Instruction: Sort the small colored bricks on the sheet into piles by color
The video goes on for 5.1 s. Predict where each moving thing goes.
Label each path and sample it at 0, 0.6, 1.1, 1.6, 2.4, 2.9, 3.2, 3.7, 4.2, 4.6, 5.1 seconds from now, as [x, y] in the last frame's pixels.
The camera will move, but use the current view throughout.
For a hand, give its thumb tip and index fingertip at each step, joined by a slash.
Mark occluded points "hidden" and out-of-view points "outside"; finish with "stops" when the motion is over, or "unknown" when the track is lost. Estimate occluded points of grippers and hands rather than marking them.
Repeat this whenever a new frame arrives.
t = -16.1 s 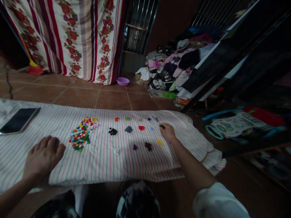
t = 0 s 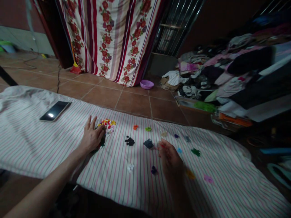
pile of mixed colored bricks: [105, 128] [103, 128] [102, 128] [101, 129] [101, 134] [105, 128] [101, 129] [99, 128] [101, 130] [102, 129] [97, 130]
left hand: [102, 130]/[105, 126] [111, 128]/[113, 127] unknown
right hand: [161, 146]/[160, 140] [137, 161]/[132, 156] [137, 165]/[132, 159] [136, 164]/[132, 158] [136, 160]/[132, 156] stops

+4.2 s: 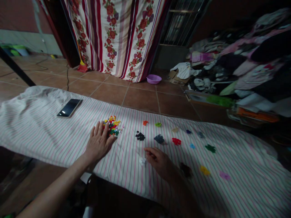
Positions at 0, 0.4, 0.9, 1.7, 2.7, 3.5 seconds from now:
left hand: [113, 138]/[108, 125] [110, 131]/[107, 121] [129, 140]/[127, 130] [121, 142]/[122, 130] [120, 141]/[119, 128] [106, 135]/[102, 124]
right hand: [148, 154]/[143, 151] [148, 154]/[144, 152] [147, 154]/[143, 152] [147, 154]/[143, 151] [148, 151]/[145, 151] [123, 127]/[120, 124]

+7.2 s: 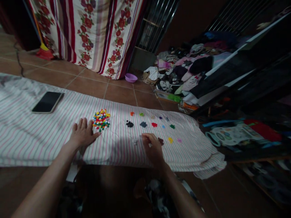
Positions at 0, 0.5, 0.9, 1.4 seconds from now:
right hand: [145, 138]/[142, 137] [113, 127]/[107, 123] [112, 123]/[109, 121] [109, 126]/[104, 123]

